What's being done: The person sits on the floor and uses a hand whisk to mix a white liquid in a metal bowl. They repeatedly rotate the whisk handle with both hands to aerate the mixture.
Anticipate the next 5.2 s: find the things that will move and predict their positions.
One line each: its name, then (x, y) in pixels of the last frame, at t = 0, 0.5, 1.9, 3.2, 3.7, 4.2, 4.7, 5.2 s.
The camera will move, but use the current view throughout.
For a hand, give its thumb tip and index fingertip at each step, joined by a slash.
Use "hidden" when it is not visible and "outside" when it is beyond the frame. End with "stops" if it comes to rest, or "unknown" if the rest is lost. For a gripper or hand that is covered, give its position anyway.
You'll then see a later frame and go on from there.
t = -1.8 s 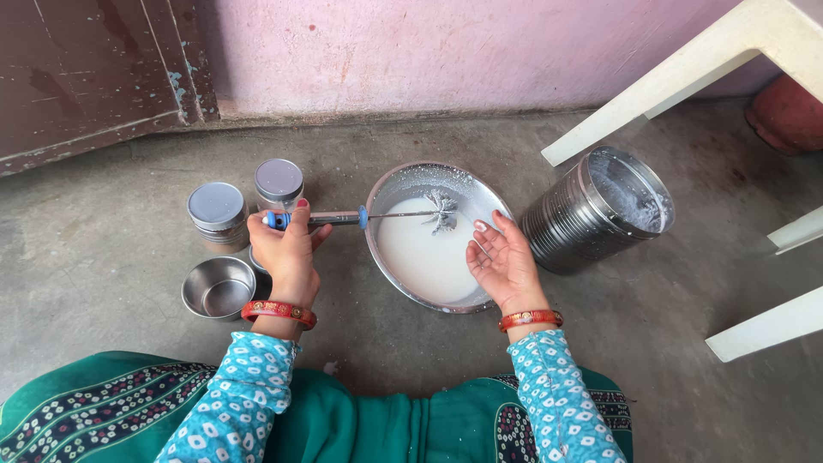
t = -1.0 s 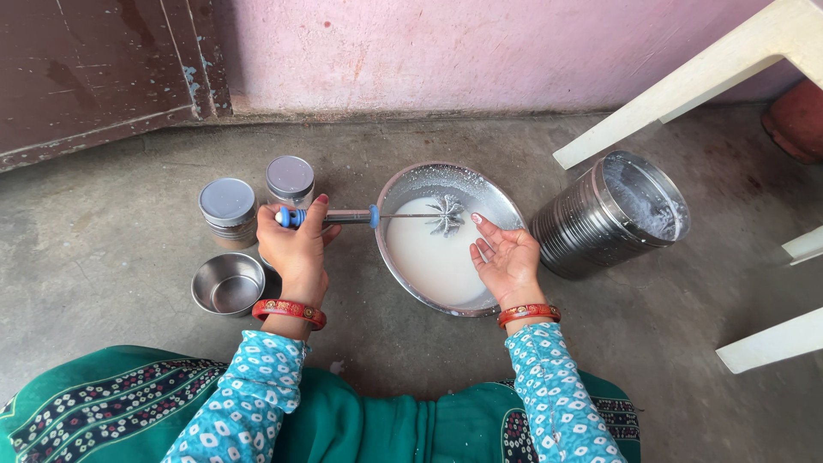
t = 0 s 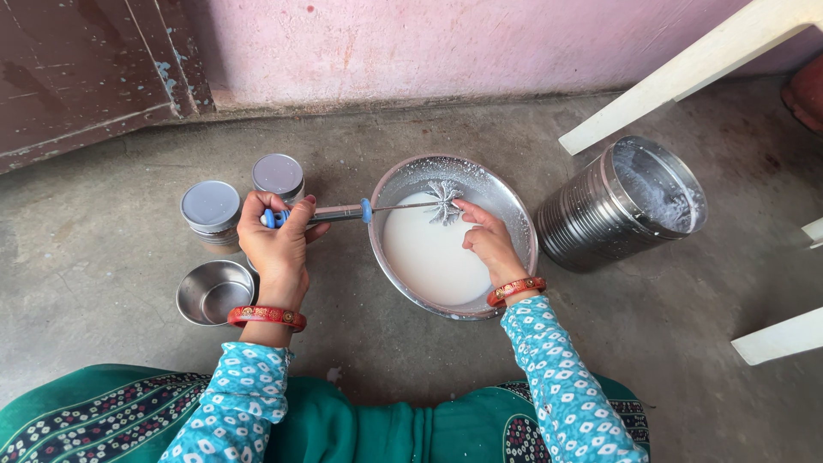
left hand: (308, 198)/(285, 206) (305, 196)/(281, 207) (300, 196)/(280, 209) (301, 193)/(282, 204) (301, 190)/(283, 201) (296, 199)/(278, 206) (298, 192)/(282, 202) (337, 184)/(304, 196)
right hand: (468, 243)/(455, 204) (468, 251)/(449, 211) (480, 260)/(456, 223) (478, 224)/(454, 204) (470, 228)/(441, 223) (479, 246)/(451, 232) (498, 244)/(472, 220) (478, 243)/(462, 224)

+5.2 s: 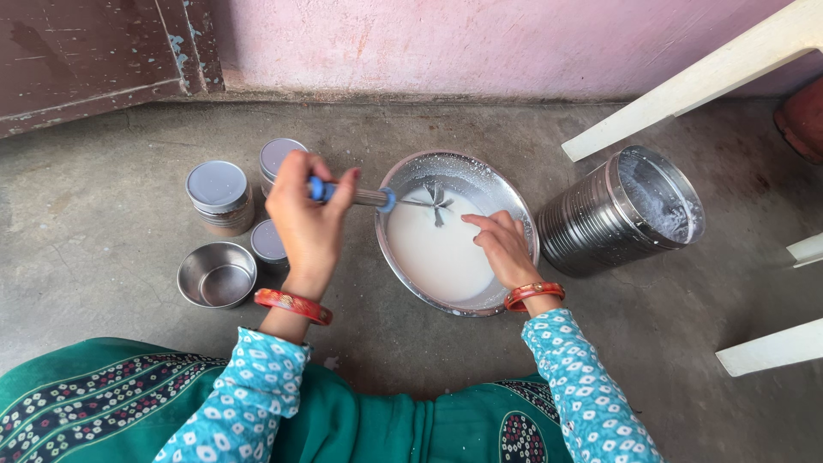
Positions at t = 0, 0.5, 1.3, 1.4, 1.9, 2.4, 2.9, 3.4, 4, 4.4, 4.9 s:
metal hand whisk with blue-trimmed handle: (385, 199) (457, 218) (432, 217) (430, 217) (440, 217) (440, 218) (442, 220) (472, 220) (510, 219) (486, 210) (489, 219)
left hand: (354, 170)/(322, 179) (480, 201)/(457, 172) (435, 196)/(413, 169) (436, 195)/(412, 166) (454, 197)/(434, 165) (445, 198)/(425, 167) (452, 197)/(432, 168) (486, 191)/(479, 158) (535, 201)/(519, 167) (493, 99)/(477, 91) (546, 208)/(517, 169)
right hand: (481, 240)/(466, 220) (492, 238)/(470, 225) (500, 224)/(484, 217) (489, 225)/(494, 211) (480, 260)/(471, 238) (506, 230)/(473, 229) (484, 239)/(493, 229) (472, 215)/(472, 190) (605, 139)/(559, 117) (570, 186)/(539, 155) (602, 148)/(572, 122)

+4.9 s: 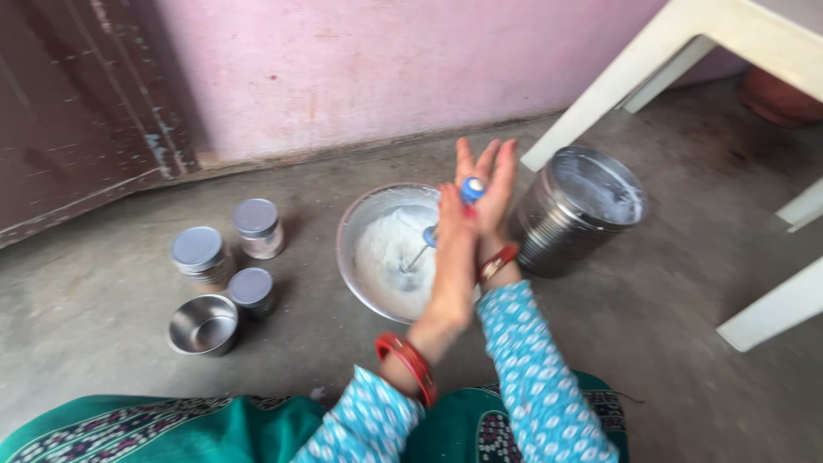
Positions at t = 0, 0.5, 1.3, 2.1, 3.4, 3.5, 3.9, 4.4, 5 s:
metal hand whisk with blue-trimmed handle: (435, 234) (427, 217) (383, 235) (363, 240) (351, 256) (359, 261) (397, 261) (366, 260) (428, 254)
left hand: (468, 214)/(448, 184) (403, 161)/(408, 148) (383, 218)/(367, 176) (336, 253)/(346, 239) (334, 251)/(331, 234) (340, 255)/(337, 238) (376, 261)/(380, 250) (369, 243)/(359, 216) (431, 246)/(451, 206)
right hand: (517, 150)/(500, 133) (489, 175)/(449, 148) (460, 180)/(447, 160) (545, 284)/(490, 243) (469, 272)/(434, 257) (468, 271)/(432, 256) (471, 270)/(435, 256) (468, 274)/(432, 259) (475, 229)/(453, 207)

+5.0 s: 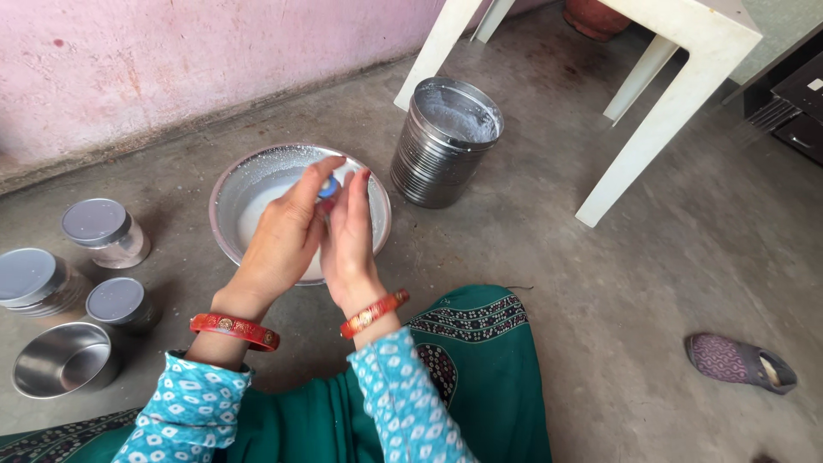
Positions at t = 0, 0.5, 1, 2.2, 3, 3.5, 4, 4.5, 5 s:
metal hand whisk with blue-trimmed handle: (325, 212) (311, 204) (334, 187) (325, 180) (295, 190) (294, 188) (303, 184) (310, 188) (316, 191)
left hand: (326, 202)/(336, 157) (296, 194)/(282, 130) (281, 225)/(265, 177) (250, 252)/(227, 210) (249, 257)/(231, 213) (246, 260)/(236, 218) (250, 265)/(242, 223) stops
right hand: (367, 177)/(342, 163) (299, 165)/(293, 164) (331, 148)/(339, 119) (306, 153)/(300, 123) (295, 149)/(290, 137) (290, 159)/(289, 139) (291, 152)/(287, 135) (295, 166)/(284, 142) (301, 166)/(286, 152)

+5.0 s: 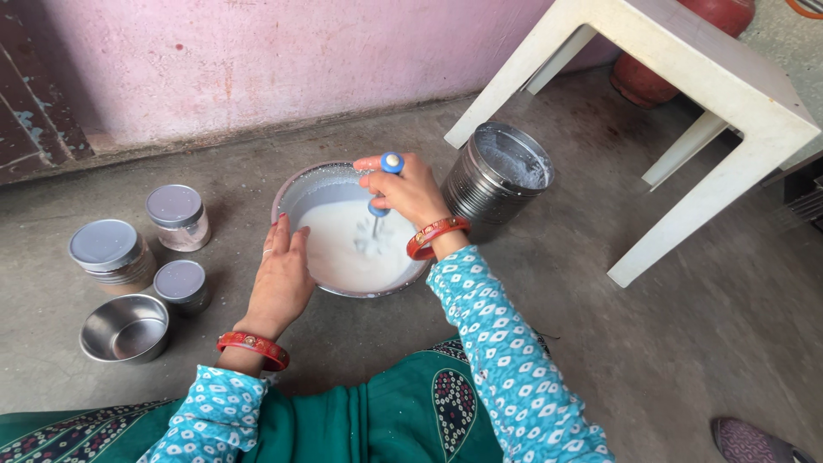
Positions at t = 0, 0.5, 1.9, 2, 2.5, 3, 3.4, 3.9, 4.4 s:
metal hand whisk with blue-trimmed handle: (379, 205) (380, 208) (360, 214) (375, 220) (362, 217) (362, 212) (385, 207) (392, 212) (385, 219)
right hand: (372, 180)/(358, 165) (373, 181)/(357, 173) (379, 190)/(362, 191) (384, 192)/(371, 197) (379, 197)/(362, 191) (368, 189)/(350, 187) (388, 183)/(373, 180) (395, 190)/(382, 187) (395, 192)/(378, 192)

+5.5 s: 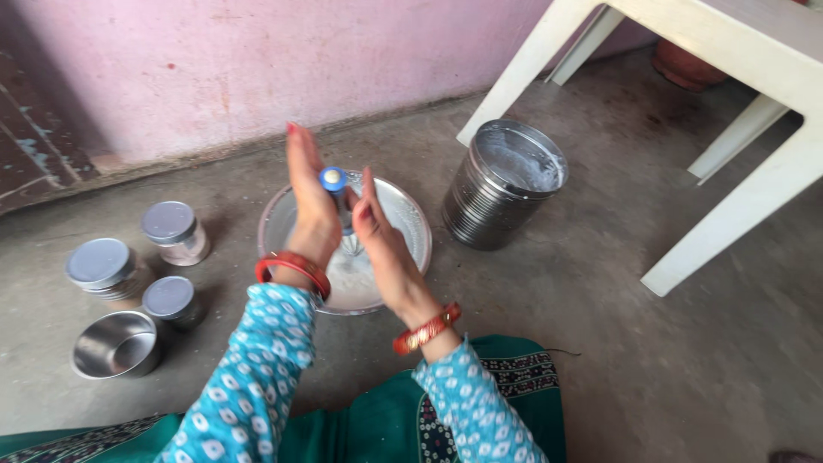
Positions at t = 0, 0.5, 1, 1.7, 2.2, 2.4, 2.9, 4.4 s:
metal hand whisk with blue-trimmed handle: (345, 221) (360, 218) (347, 235) (357, 228) (350, 242) (336, 237) (361, 224) (341, 234)
left hand: (288, 133)/(296, 126) (341, 193)/(346, 167) (312, 182)/(322, 164) (337, 222)/(344, 185) (298, 176)/(335, 161) (278, 137)/(302, 133) (342, 219)/(348, 186) (291, 182)/(325, 167)
right hand: (368, 208)/(370, 172) (398, 147)/(372, 134) (383, 178)/(343, 164) (398, 140)/(365, 126) (380, 215)/(362, 182) (357, 255)/(358, 209) (391, 134)/(353, 130) (374, 173)/(340, 147)

